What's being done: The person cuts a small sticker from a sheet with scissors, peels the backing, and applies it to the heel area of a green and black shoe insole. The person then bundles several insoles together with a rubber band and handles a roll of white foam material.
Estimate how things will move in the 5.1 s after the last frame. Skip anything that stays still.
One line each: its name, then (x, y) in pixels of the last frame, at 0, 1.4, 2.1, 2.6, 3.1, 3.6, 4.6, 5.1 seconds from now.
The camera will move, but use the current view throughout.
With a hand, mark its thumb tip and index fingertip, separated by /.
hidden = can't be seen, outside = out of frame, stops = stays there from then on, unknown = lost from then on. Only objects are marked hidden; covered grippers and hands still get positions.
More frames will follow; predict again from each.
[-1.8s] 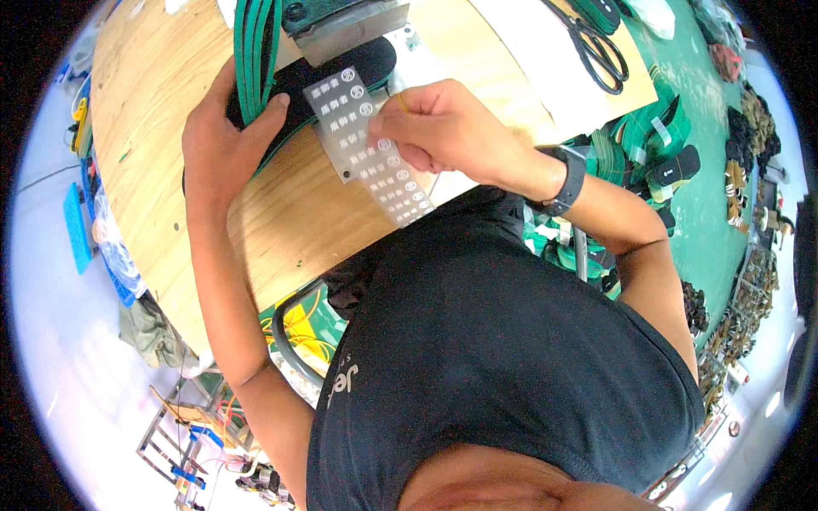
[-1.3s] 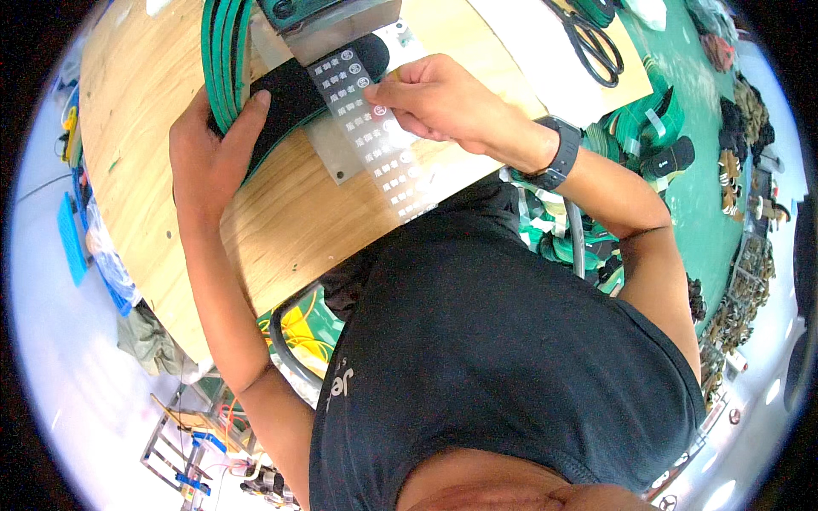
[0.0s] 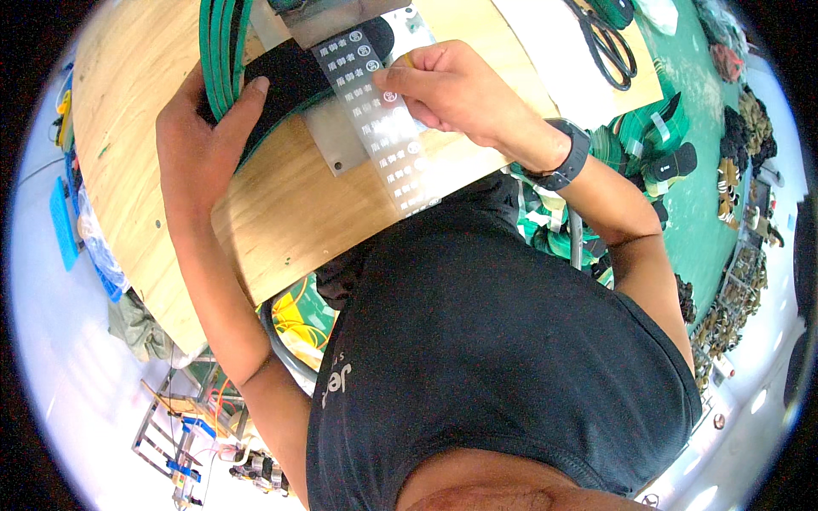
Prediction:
stack of green and black insoles: (233, 83) (262, 67) (167, 104) (176, 94) (184, 96) (263, 68) (174, 103) (188, 95)
left hand: (258, 81)/(236, 80) (291, 104)/(249, 46) (185, 107)/(176, 90) (199, 100)/(191, 88) (204, 97)/(198, 85) (289, 105)/(255, 42) (198, 105)/(183, 87) (219, 104)/(204, 88)
right hand: (374, 78)/(384, 105) (376, 80)/(382, 104) (370, 70)/(383, 96) (369, 64)/(380, 87) (368, 61)/(379, 85) (369, 67)/(381, 90) (366, 63)/(385, 88) (360, 64)/(378, 84)

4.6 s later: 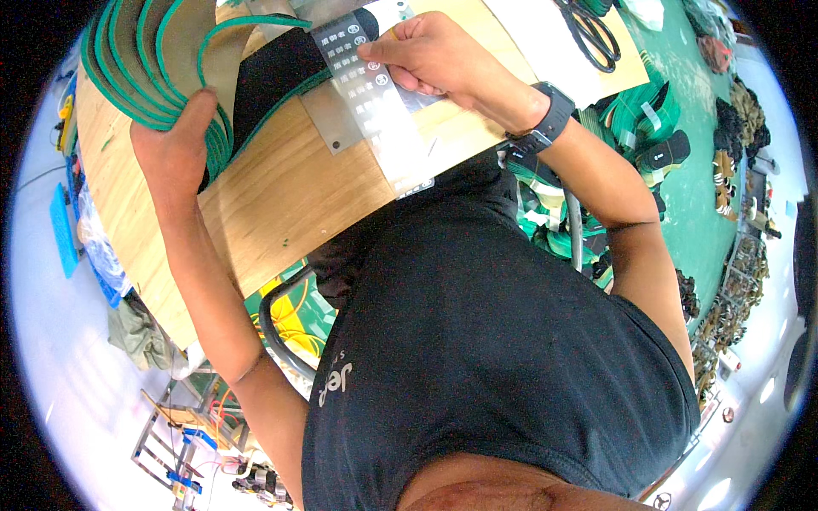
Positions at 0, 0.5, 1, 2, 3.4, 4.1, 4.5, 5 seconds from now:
stack of green and black insoles: (179, 89) (193, 82) (240, 67) (173, 90) (247, 63) (165, 95) (168, 95) (173, 90)
clear strip of logo stickers: (377, 109) (380, 113) (389, 110) (372, 108) (416, 96) (360, 124) (370, 106) (372, 108)
yellow rubber band: hidden hidden hidden hidden (452, 19) (374, 58) hidden hidden
left hand: (202, 92)/(188, 76) (222, 91)/(208, 78) (271, 98)/(243, 79) (200, 91)/(181, 74) (256, 93)/(231, 47) (191, 100)/(175, 83) (194, 103)/(174, 83) (197, 98)/(178, 82)
right hand: (361, 53)/(380, 75) (356, 53)/(373, 73) (389, 60)/(397, 81) (360, 55)/(378, 75) (415, 32)/(416, 52) (355, 71)/(375, 92) (368, 47)/(389, 74) (371, 51)/(389, 72)

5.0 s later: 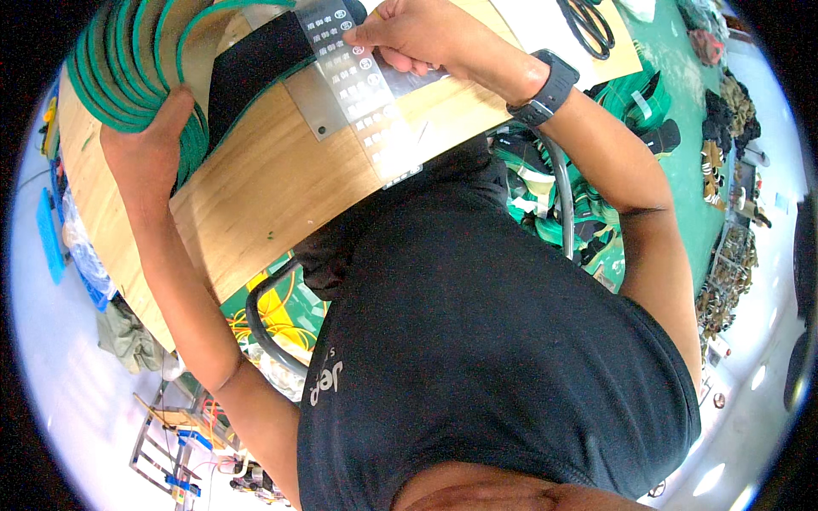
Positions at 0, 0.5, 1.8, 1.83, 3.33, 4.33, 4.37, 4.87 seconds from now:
stack of green and black insoles: (153, 79) (157, 80) (229, 45) (230, 45) (138, 85) (147, 87) stops
clear strip of logo stickers: (360, 92) (365, 94) (380, 77) (378, 74) (358, 82) stops
left hand: (178, 85)/(159, 70) (190, 88)/(168, 69) (228, 81)/(204, 40) (227, 82)/(202, 40) (167, 92)/(148, 82) (174, 96)/(148, 75) stops
right hand: (360, 33)/(379, 55) (362, 34)/(384, 55) (387, 10)/(392, 37) (381, 14)/(388, 40) (354, 35)/(374, 56) (368, 43)/(383, 62) stops

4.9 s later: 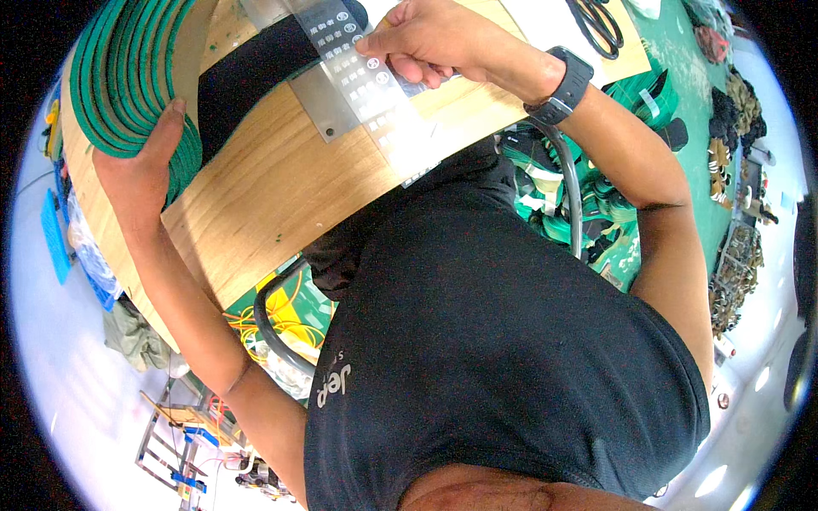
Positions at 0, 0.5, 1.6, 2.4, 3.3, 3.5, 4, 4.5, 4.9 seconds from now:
stack of green and black insoles: (143, 96) (148, 92) (205, 134) (196, 156) (196, 156) (196, 156) (210, 165) (142, 194) (105, 232)
clear strip of logo stickers: (364, 79) (370, 88) hidden (691, 84) hidden hidden hidden hidden hidden
left hand: (172, 102)/(142, 83) (177, 102)/(152, 85) (214, 189)/(164, 132) (634, 165)/(640, 156) (473, 138)/(482, 132) (129, 173)/(125, 151) (188, 205)/(162, 136) (141, 235)/(99, 203) (109, 267)/(68, 253)

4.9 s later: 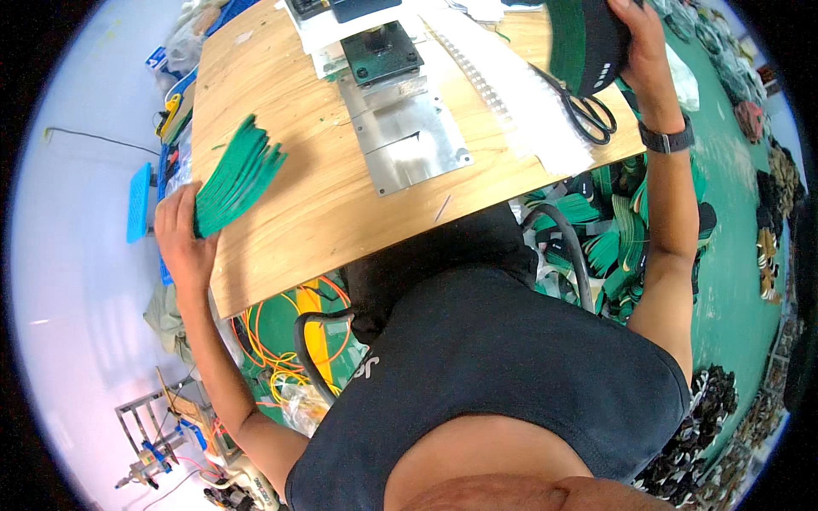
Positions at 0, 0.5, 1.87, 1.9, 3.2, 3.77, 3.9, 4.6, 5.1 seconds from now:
stack of green and black insoles: (233, 185) (214, 245) (231, 214) (228, 214) (270, 372) (491, 82) (543, 63) (562, 89) (565, 109)
stack of green and black insoles: (585, 41) (249, 196) (275, 232) (272, 233) (369, 372) (465, 140) (501, 126) (436, 86) (498, 125)
yellow rubber band: hidden hidden (245, 169) (244, 173) (292, 285) (450, 92) (521, 93) (542, 139) (529, 163)
left hand: (214, 215)/(196, 184) (238, 224)/(216, 202) (224, 254)/(206, 215) (231, 257)/(206, 216) (304, 256)/(304, 247) (347, 138)/(361, 140) (456, 141)/(469, 144) (470, 165)/(452, 93) (525, 166)/(473, 77)
right hand: outside (235, 204)/(233, 202) (278, 227)/(221, 186) (277, 228)/(219, 188) (400, 381)/(276, 331) (504, 181)/(534, 67) (526, 154)/(574, 69) (516, 94)/(603, 50) (566, 210)/(592, 138)

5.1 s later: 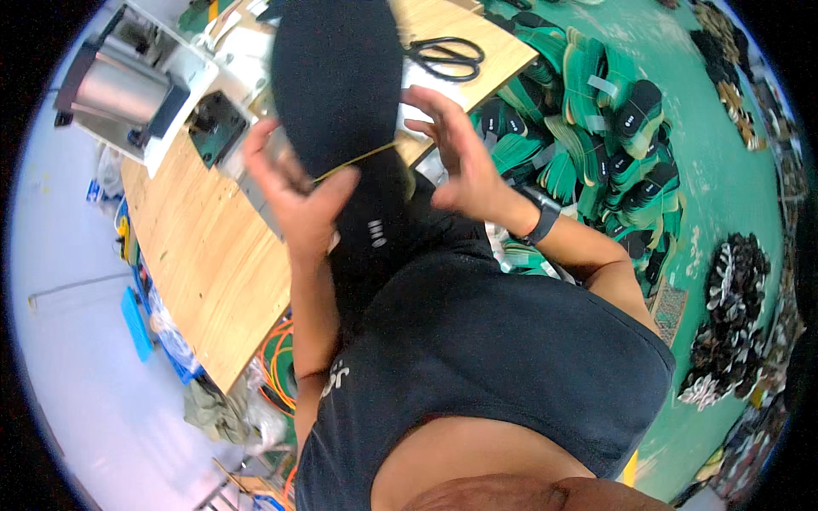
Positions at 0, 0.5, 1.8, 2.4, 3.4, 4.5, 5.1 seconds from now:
stack of green and black insoles: (350, 88) (376, 101) hidden hidden hidden hidden hidden
stack of green and black insoles: (348, 128) (443, 129) hidden hidden hidden hidden hidden
yellow rubber band: (355, 160) (403, 222) hidden hidden hidden hidden hidden
pile of white sticker sheets: (422, 96) (422, 96) (355, 86) (372, 86) (367, 88) (360, 84) (348, 60)
left hand: (353, 164)/(270, 115) (361, 178)/(347, 152) (367, 125)/(331, 99) (377, 118)/(347, 89) (369, 117)/(354, 92) (350, 117)/(346, 94) (331, 117)/(326, 94)
right hand: (417, 182)/(419, 89) (459, 182)/(427, 114) (304, 51)/(328, 37) (301, 56)/(323, 42) (287, 74)/(293, 58) (282, 38)/(276, 41) outside

